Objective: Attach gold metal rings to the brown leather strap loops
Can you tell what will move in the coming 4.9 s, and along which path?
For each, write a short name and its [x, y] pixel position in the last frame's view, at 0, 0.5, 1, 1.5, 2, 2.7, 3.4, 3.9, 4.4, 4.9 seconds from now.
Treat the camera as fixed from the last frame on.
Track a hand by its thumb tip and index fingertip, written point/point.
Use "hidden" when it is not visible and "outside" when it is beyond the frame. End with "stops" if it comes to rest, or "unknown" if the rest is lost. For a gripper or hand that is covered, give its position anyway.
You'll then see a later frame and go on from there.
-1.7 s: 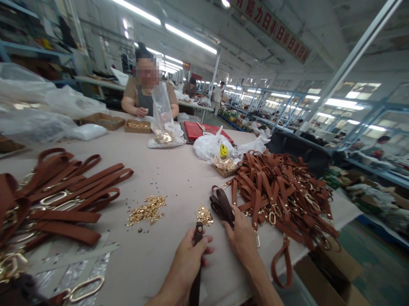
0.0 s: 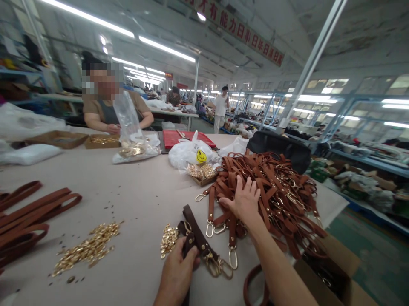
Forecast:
dark brown leather strap with gold clasp: [188, 252] [184, 262] [186, 276] [187, 272] [184, 278] [191, 248] [187, 269] [187, 274] stops
handful of tan leather straps: [238, 208] [236, 209] [242, 206] [275, 252] hidden hidden hidden hidden hidden hidden
handful of tan leather straps: hidden hidden hidden [238, 203] [238, 203] [238, 196] [254, 222] [284, 259] [306, 300] hidden
right hand: [219, 196]/[238, 175] [229, 201]/[237, 181] [235, 203]/[238, 188] [273, 259]/[270, 233] outside/[312, 300] [215, 191]/[227, 173] [244, 206]/[248, 201] [272, 243]/[273, 237] outside [252, 220]/[261, 204]

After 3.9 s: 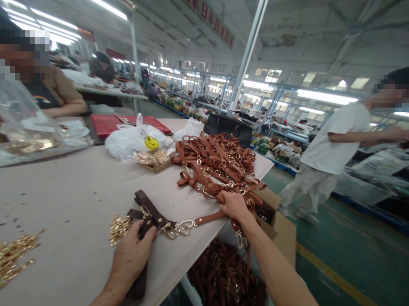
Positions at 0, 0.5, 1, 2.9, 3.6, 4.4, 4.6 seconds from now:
handful of tan leather straps: [231, 212] [247, 233] hidden hidden hidden hidden hidden
heap of tan leather straps: [217, 162] [217, 162] [218, 158] [169, 166] stops
right hand: [220, 204]/[222, 200] [253, 246]/[250, 237] [205, 191]/[212, 177] unknown

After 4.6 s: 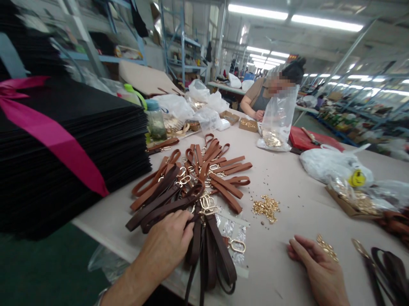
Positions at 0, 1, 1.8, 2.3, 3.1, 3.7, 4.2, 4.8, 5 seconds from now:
dark brown leather strap with gold clasp: [191, 242] [353, 291] [341, 296] [343, 297] [339, 294] outside outside stops
dark brown leather strap with gold clasp: hidden hidden hidden hidden [227, 244] [218, 243] [211, 243] [223, 255] [237, 263]
left hand: [190, 223]/[195, 226] [281, 273]/[285, 259] [286, 261]/[290, 276] [300, 280]/[293, 270] [284, 278]/[297, 280] [245, 233]/[237, 224] [215, 221]/[209, 212] [239, 237]/[239, 233] [252, 246]/[253, 236]
right hand: [292, 242]/[293, 238] [299, 277]/[296, 275] [339, 268]/[330, 261] [331, 261]/[320, 253] [298, 278]/[305, 282] [382, 301]/[376, 285] [306, 241]/[298, 235] [274, 224]/[271, 226] [276, 223]/[272, 225]

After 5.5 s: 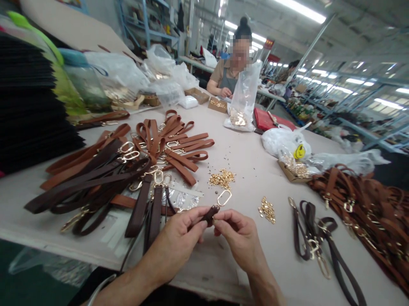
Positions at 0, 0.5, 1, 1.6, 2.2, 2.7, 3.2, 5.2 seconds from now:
dark brown leather strap with gold clasp: [206, 218] [214, 227] [209, 235] [206, 239] [215, 225] [220, 233] [319, 257] [326, 258]
dark brown leather strap with gold clasp: [169, 204] [169, 204] [169, 204] [169, 204] [169, 204] [169, 204] [170, 217] hidden
left hand: [210, 222]/[220, 208] [218, 234]/[226, 221] [221, 222]/[225, 223] [221, 233]/[225, 227] [221, 229]/[224, 226] [220, 236]/[230, 236] [180, 196]/[176, 189] unknown
right hand: [215, 221]/[213, 223] [221, 226]/[229, 227] [263, 209]/[257, 206] [261, 211]/[257, 207] [226, 228]/[227, 230] [233, 231]/[242, 223] [328, 236]/[333, 234] unknown

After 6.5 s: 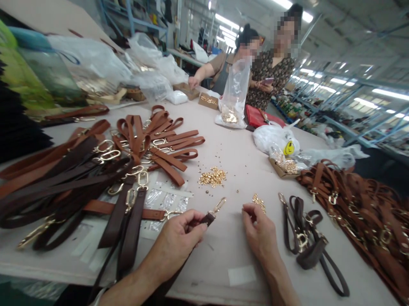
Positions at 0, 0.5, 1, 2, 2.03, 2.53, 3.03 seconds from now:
dark brown leather strap with gold clasp: [195, 234] [203, 220] [199, 223] [180, 234] [181, 233] [182, 228] [188, 221]
left hand: [209, 225]/[210, 228] [206, 219]/[208, 225] [203, 225]/[207, 227] [194, 218]/[195, 219] [194, 218]/[195, 219] [193, 220]/[197, 224] [192, 220]/[200, 224]
right hand: [246, 214]/[244, 211] [251, 179]/[244, 172] [244, 176]/[241, 177] [237, 213]/[232, 207] [238, 212]/[234, 205] [228, 215]/[226, 214] [206, 222]/[203, 229]

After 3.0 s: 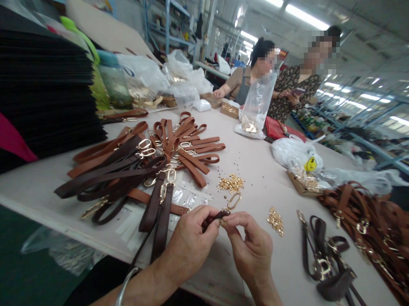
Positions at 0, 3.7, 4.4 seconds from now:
dark brown leather strap with gold clasp: [163, 219] hidden [207, 220]
right hand: [230, 224]/[227, 230] [234, 210]/[231, 212] [216, 221]/[214, 222]

